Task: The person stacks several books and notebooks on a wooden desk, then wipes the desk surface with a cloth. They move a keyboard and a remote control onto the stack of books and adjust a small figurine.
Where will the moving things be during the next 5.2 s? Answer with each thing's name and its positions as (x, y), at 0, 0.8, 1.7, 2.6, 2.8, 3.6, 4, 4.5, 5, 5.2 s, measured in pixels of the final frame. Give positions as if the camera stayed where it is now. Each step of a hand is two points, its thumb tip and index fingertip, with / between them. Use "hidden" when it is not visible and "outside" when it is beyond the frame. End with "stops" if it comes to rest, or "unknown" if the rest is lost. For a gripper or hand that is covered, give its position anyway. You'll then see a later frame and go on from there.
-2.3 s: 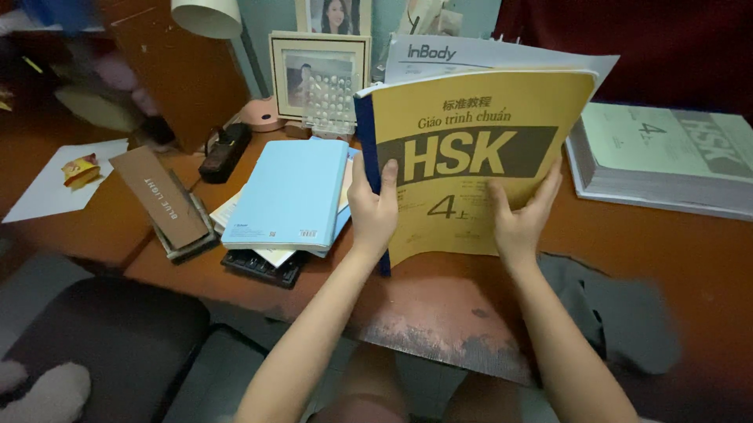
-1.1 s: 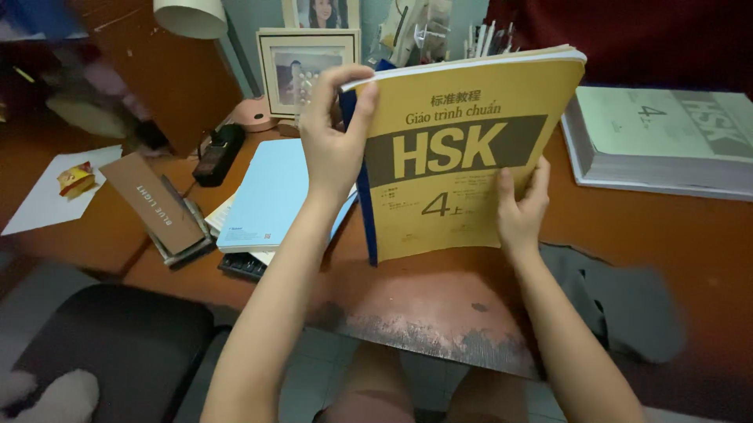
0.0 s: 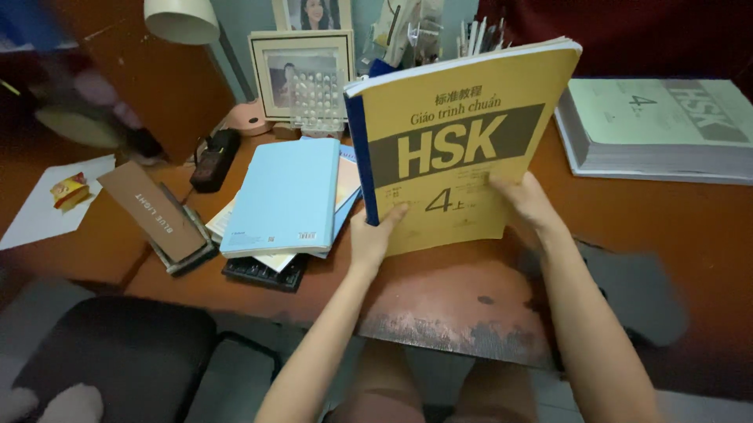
yellow HSK textbook: (453, 150) (453, 149) (455, 160) (630, 81) (700, 73) (714, 137) (696, 118) (683, 107) stops
left hand: (412, 200)/(402, 201) (408, 196)/(395, 199) (409, 187)/(384, 164) (570, 85)/(549, 105) (653, 64)/(615, 88) (593, 142)/(582, 130) (594, 144)/(586, 133) (596, 151)/(586, 134) (610, 153)/(619, 140) (612, 150)/(622, 140)
right hand: (479, 172)/(483, 161) (469, 188)/(480, 178) (477, 196)/(481, 165) (667, 100)/(671, 111) (740, 97)/(741, 106) (738, 153)/(736, 165) (683, 141)/(682, 154) (673, 131)/(670, 149) outside/(749, 153) outside

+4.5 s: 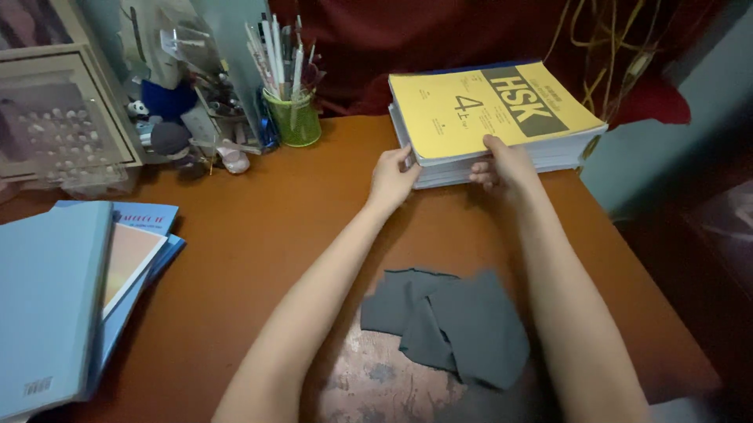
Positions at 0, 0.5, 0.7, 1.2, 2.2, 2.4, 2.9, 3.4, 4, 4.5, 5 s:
yellow HSK textbook: (492, 109) (492, 107) (497, 105) (501, 102) (494, 104) (500, 102) (498, 100) (501, 92) (493, 98) (495, 100) (500, 102)
left hand: (425, 164)/(414, 144) (433, 170)/(439, 155) (434, 167)/(441, 154) (435, 160)/(441, 150) (414, 134)/(429, 169) (413, 128)/(433, 160) (418, 107)/(415, 125) (433, 104)/(428, 96) (414, 122)/(403, 117) (427, 133)/(413, 125) (424, 162)/(417, 138)
right hand: (487, 136)/(491, 152) (559, 131)/(556, 144) (580, 129)/(573, 141) (598, 124)/(579, 139) (584, 127)/(603, 130) (523, 124)/(531, 107) (501, 139)/(503, 123) (494, 143)/(505, 120) (495, 140)/(497, 120) (572, 128)/(576, 114) (602, 132)/(599, 126)

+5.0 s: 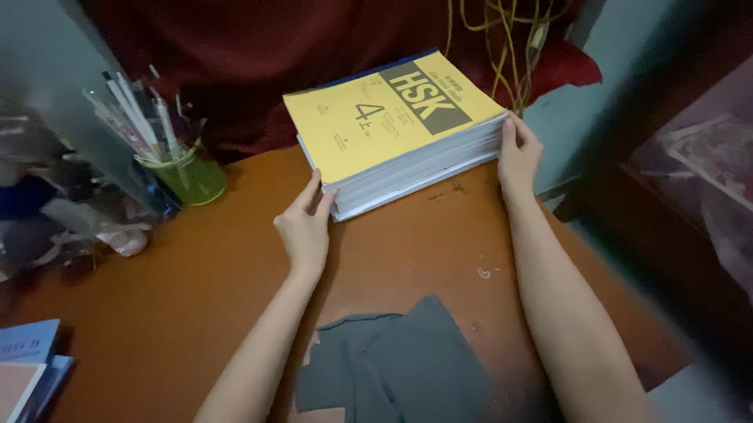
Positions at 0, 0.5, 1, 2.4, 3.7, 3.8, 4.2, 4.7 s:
yellow HSK textbook: (391, 114) (388, 115) (388, 116) (390, 115) (185, 185) stops
left hand: (333, 194)/(317, 171) (335, 192)/(319, 171) (332, 193)/(319, 173) (329, 195)/(331, 180) outside outside outside outside
right hand: (510, 118)/(506, 111) (503, 118)/(501, 105) (504, 120)/(506, 108) (507, 138)/(502, 117) (382, 209)/(389, 167) (318, 236)/(314, 197) outside outside

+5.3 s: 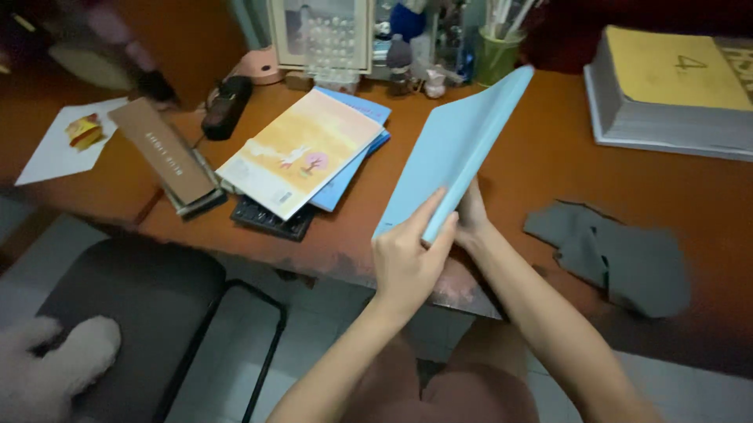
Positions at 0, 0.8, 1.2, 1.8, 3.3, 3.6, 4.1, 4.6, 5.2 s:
light blue school notebook: (453, 155) (685, 93) outside (721, 32) (735, 6) (683, 45) stops
left hand: (450, 218)/(444, 191) (510, 120)/(524, 120) (532, 118)/(545, 109) (536, 120)/(553, 113) (537, 118)/(554, 108) (540, 128)/(555, 112) (450, 111)/(444, 94) (352, 127)/(350, 118) (344, 116)/(342, 106)
right hand: (480, 151)/(434, 148) (729, 131)/(693, 116) outside outside (714, 90)/(740, 74) (652, 137)/(676, 115) (501, 145)/(489, 133) (476, 152)/(463, 146) (473, 156)/(471, 143)

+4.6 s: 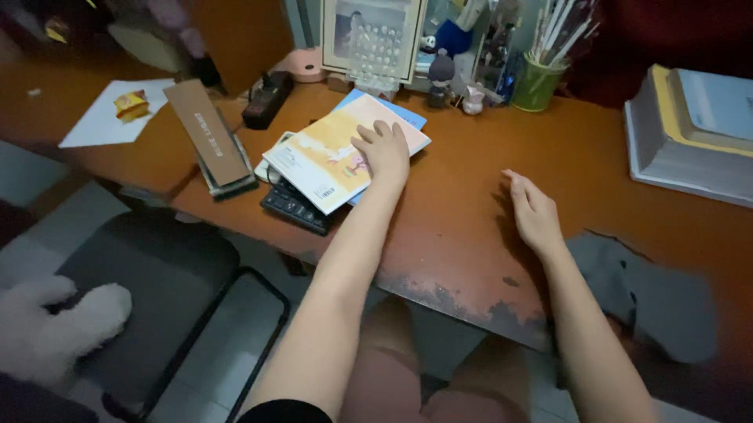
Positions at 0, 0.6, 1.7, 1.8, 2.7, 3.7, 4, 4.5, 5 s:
blue transport textbook and pastel notebook bundle: (341, 153) (332, 142) (584, 146) (574, 151) (536, 166) (527, 163) (528, 163) (545, 169) (662, 215)
left hand: (392, 138)/(390, 129) (385, 126)/(385, 116) (499, 143)/(497, 104) (489, 148)/(485, 116) (498, 153)/(478, 154) (508, 191)/(471, 171) (508, 193)/(475, 177) (525, 195)/(502, 175) (627, 192)/(621, 190)
right hand: (517, 178)/(503, 170) (514, 182)/(512, 169) (575, 170)/(663, 183) (565, 163)/(669, 168) (604, 184)/(618, 160) (585, 177)/(578, 186) (583, 174)/(581, 187) (616, 187)/(618, 176) outside/(751, 220)

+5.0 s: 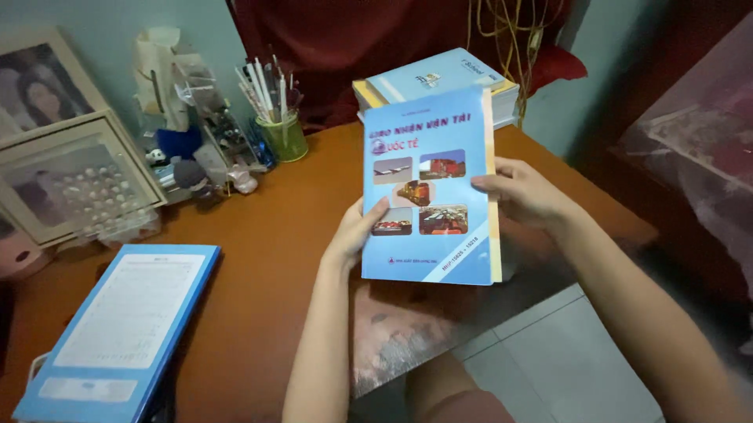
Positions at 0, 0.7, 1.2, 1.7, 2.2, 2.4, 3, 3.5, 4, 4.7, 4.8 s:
blue transport textbook and pastel notebook bundle: (429, 188) (445, 69) (434, 74) stops
left hand: (392, 200)/(391, 196) (313, 182)/(337, 174) (318, 182)/(338, 173) (319, 181)/(339, 174) (319, 182)/(339, 173) (320, 181)/(341, 173) (322, 181)/(340, 174) stops
right hand: (468, 178)/(466, 176) (473, 69)/(477, 77) (452, 79)/(456, 81) (449, 85)/(451, 106) (450, 88)/(450, 99) (448, 86)/(449, 103) (446, 90)/(448, 103) (443, 89)/(447, 105) (443, 91)/(449, 107) (439, 93)/(441, 107) (428, 108)/(436, 117)

